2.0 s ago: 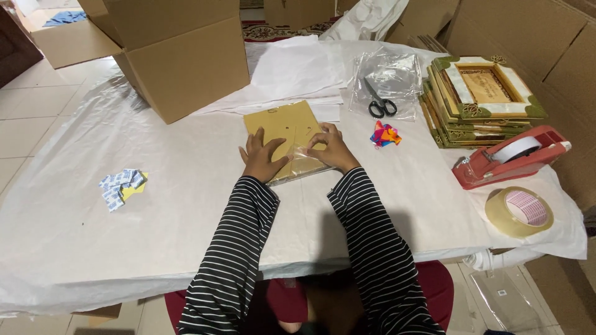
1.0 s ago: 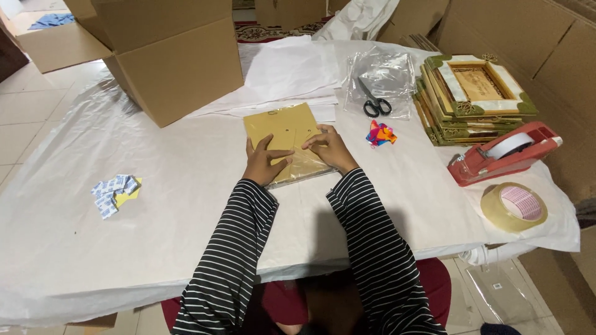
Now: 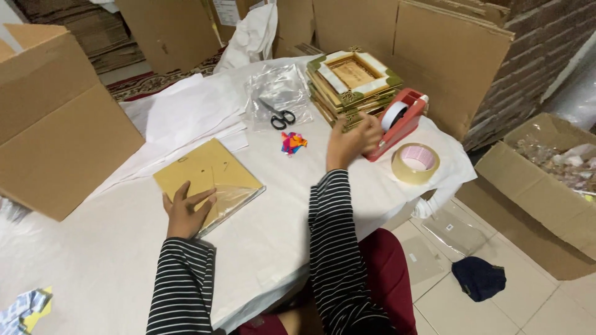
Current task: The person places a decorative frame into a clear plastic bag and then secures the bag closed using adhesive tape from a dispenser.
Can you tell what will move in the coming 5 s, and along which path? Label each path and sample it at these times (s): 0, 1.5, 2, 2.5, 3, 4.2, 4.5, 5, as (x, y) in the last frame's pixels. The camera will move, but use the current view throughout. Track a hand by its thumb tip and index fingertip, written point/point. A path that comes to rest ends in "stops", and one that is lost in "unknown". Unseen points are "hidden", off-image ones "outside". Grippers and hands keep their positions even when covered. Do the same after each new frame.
right hand: (341, 118)/(360, 115) (365, 130)/(364, 138) stops

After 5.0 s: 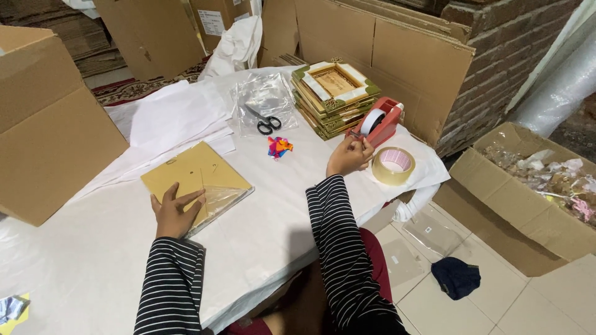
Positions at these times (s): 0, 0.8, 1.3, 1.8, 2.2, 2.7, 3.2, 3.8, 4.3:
strip of clear adhesive tape: hidden hidden (326, 147) (243, 163) (203, 171) (205, 174) (205, 176) (211, 184) (212, 183)
right hand: (352, 139)/(348, 147) (353, 143)/(350, 150) (324, 136)/(324, 137) (234, 164)/(233, 162) (199, 172)/(195, 167) (206, 173)/(202, 171) (209, 172)/(203, 170) (211, 180)/(203, 179) (211, 183)/(209, 175)

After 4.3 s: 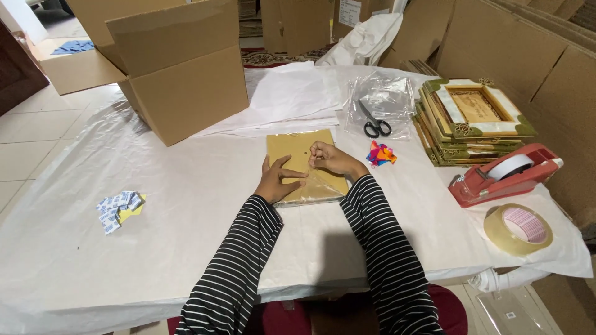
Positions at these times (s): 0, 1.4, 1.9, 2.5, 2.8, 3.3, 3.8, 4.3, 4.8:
strip of clear adhesive tape: (311, 164) (320, 152) (311, 164) stops
right hand: (310, 163)/(311, 156) (326, 153)/(324, 148) (311, 163)/(313, 159) (312, 165)/(313, 161) (314, 166)/(315, 162) (315, 165)/(314, 162) (315, 164)/(314, 160) (313, 166)/(313, 164) (313, 167)/(312, 165)

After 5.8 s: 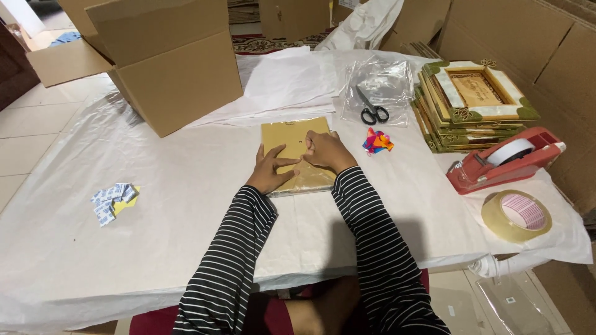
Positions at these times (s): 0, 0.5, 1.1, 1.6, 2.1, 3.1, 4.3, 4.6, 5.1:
decorative picture frame in clear plastic bag: (299, 154) (298, 155) (299, 154) (300, 155) (301, 154) (301, 154) (302, 155) (302, 154) (300, 137)
left hand: (298, 175)/(300, 161) (296, 176)/(299, 161) (298, 174)/(299, 161) (301, 171)/(300, 159) (301, 173)/(298, 162) (300, 172)/(296, 156) (285, 161)/(267, 146) (281, 158)/(267, 142) (274, 149)/(251, 126)
right hand: (303, 159)/(310, 150) (306, 164)/(323, 148) (309, 163)/(323, 150) (303, 157)/(322, 149) (311, 164)/(326, 151) (313, 157)/(327, 151) (319, 146)/(331, 136) (321, 141)/(335, 132) (326, 117)/(328, 110)

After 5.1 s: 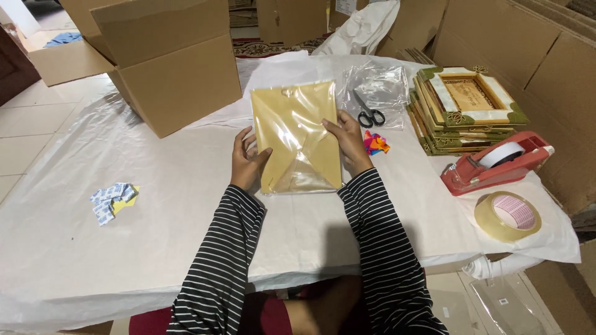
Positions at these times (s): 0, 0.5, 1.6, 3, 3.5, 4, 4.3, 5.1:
decorative picture frame in clear plastic bag: (296, 138) (275, 135) (281, 108) (282, 114) (286, 119) (289, 122) (270, 124) (271, 140)
left hand: (271, 150)/(249, 127) (233, 136)/(264, 141) (253, 146)/(249, 131) (251, 148)/(242, 138) (253, 150)/(246, 137) (257, 149)/(253, 131) (236, 135)/(227, 121) (232, 131)/(228, 120)
right hand: (322, 119)/(324, 112) (289, 149)/(282, 144) (309, 126)/(317, 123) (319, 120)/(321, 121) (339, 112)/(328, 118) (344, 113)/(353, 116) (325, 121)/(326, 125) (296, 135)/(305, 139)

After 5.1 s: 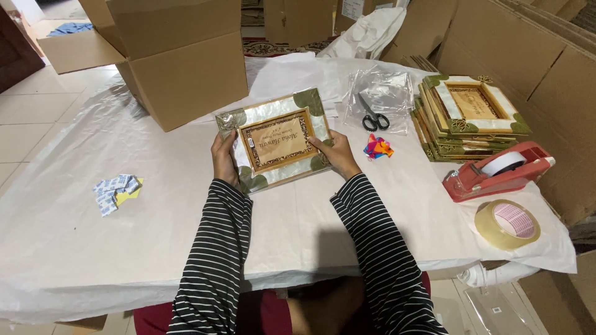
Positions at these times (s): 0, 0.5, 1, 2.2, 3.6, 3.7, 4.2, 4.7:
decorative picture frame in clear plastic bag: (277, 140) (276, 140) (278, 142) (269, 129) (284, 121) (284, 120) (281, 110) (284, 126)
left hand: (238, 129)/(234, 118) (236, 131)/(234, 122) (237, 128)/(240, 126) (236, 135)/(225, 132) (264, 128)/(258, 134) (262, 130)/(262, 140) (274, 143)/(272, 134) (296, 175)/(295, 153)
right hand: (302, 136)/(310, 140) (302, 136)/(310, 139) (305, 133)/(311, 139) (311, 134)/(311, 128) (344, 125)/(323, 122) (346, 126)/(321, 120) (312, 124)/(315, 122) (350, 116)/(340, 112)

